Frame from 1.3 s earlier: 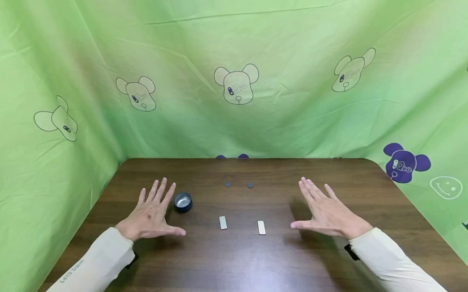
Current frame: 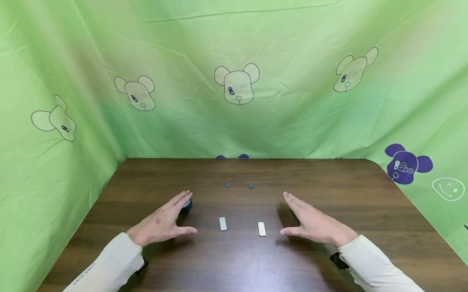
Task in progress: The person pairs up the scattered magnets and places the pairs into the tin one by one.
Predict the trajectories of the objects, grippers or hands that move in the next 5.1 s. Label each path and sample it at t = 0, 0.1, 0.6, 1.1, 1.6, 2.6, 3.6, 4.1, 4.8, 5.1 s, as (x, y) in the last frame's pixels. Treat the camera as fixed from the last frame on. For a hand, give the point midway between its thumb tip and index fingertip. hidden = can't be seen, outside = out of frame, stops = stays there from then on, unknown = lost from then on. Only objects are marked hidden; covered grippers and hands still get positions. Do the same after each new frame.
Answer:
silver rectangular magnet: (223, 223) (223, 223) (223, 223) (223, 223) (223, 223) (223, 223) (226, 223) (230, 222) (233, 222) (234, 221)
silver rectangular magnet: (262, 229) (262, 229) (262, 229) (262, 229) (262, 229) (261, 228) (258, 226) (254, 225) (251, 223) (249, 223)
left hand: (207, 211) (208, 211) (217, 218) (223, 222) (229, 221) (237, 222) (242, 223) (246, 223) (249, 222) (250, 222)
right hand: (295, 211) (294, 213) (288, 218) (281, 222) (279, 220) (272, 227) (266, 228) (262, 226) (258, 225) (257, 224)

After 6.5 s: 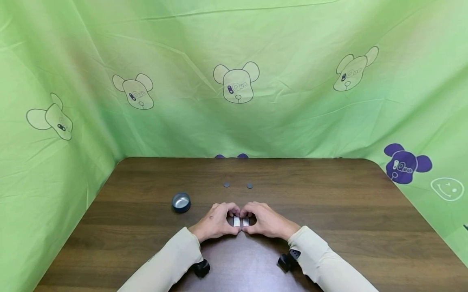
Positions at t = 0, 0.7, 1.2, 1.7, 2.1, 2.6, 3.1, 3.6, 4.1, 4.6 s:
left hand: (252, 223) (253, 223) (253, 222) (240, 221) (228, 223) (219, 222) (216, 221) (215, 218) (197, 205) (186, 200)
right hand: (253, 223) (254, 223) (254, 223) (261, 220) (268, 219) (266, 218) (258, 219) (255, 221) (255, 227) (257, 226)

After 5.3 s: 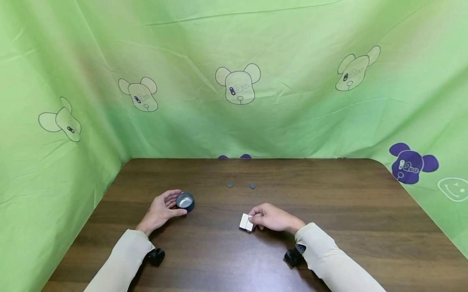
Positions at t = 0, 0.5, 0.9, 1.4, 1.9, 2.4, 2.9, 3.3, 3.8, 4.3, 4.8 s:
silver rectangular magnet: (244, 221) (245, 213) (237, 209) (231, 203) (225, 197) (219, 197) (211, 197) (204, 197) (199, 198) (196, 199) (193, 199)
silver rectangular magnet: (249, 224) (250, 217) (242, 212) (235, 207) (229, 201) (222, 200) (215, 200) (207, 200) (202, 201) (200, 202) (196, 202)
right hand: (262, 222) (261, 214) (253, 211) (247, 204) (241, 198) (234, 197) (227, 198) (221, 199) (216, 199) (213, 199) (209, 199)

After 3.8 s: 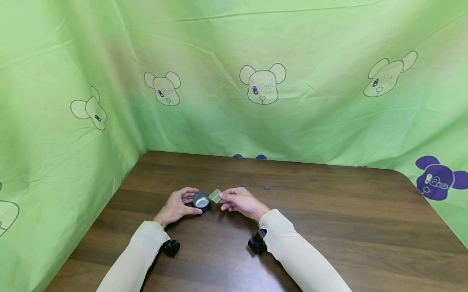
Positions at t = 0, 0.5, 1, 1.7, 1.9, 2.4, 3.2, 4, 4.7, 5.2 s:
silver rectangular magnet: (214, 195) (211, 196) (208, 196) (202, 197) (202, 197) (201, 198) (202, 199) (202, 201) hidden hidden
silver rectangular magnet: (217, 198) (215, 199) (211, 199) (205, 200) (205, 200) (203, 201) (205, 201) (205, 203) hidden hidden
left hand: (213, 201) (213, 201) (213, 201) (213, 201) (213, 201) (213, 201) (213, 200) (213, 201) (220, 195) (237, 188)
right hand: (231, 197) (228, 197) (224, 197) (220, 198) (219, 198) (217, 198) (219, 196) (219, 202) (234, 202) (260, 203)

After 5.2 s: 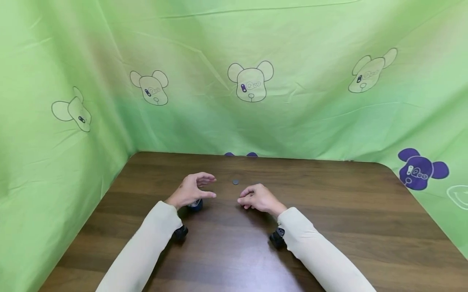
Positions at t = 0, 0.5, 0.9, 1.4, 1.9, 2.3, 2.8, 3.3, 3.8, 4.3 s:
left hand: (228, 187) (245, 188) (250, 191) (247, 187) (246, 183) (247, 183) (249, 182) stops
right hand: (251, 200) (270, 200) (272, 199) (275, 190) (274, 187) (272, 185) (270, 183) stops

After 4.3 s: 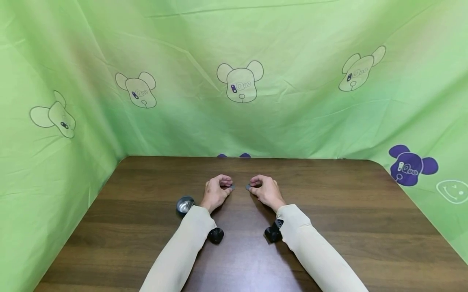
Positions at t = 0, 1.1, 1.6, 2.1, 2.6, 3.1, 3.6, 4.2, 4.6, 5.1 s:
left hand: (245, 184) (246, 187) (246, 187) (246, 186) (246, 186) (247, 186) (246, 185) (237, 185) (227, 190) (211, 191)

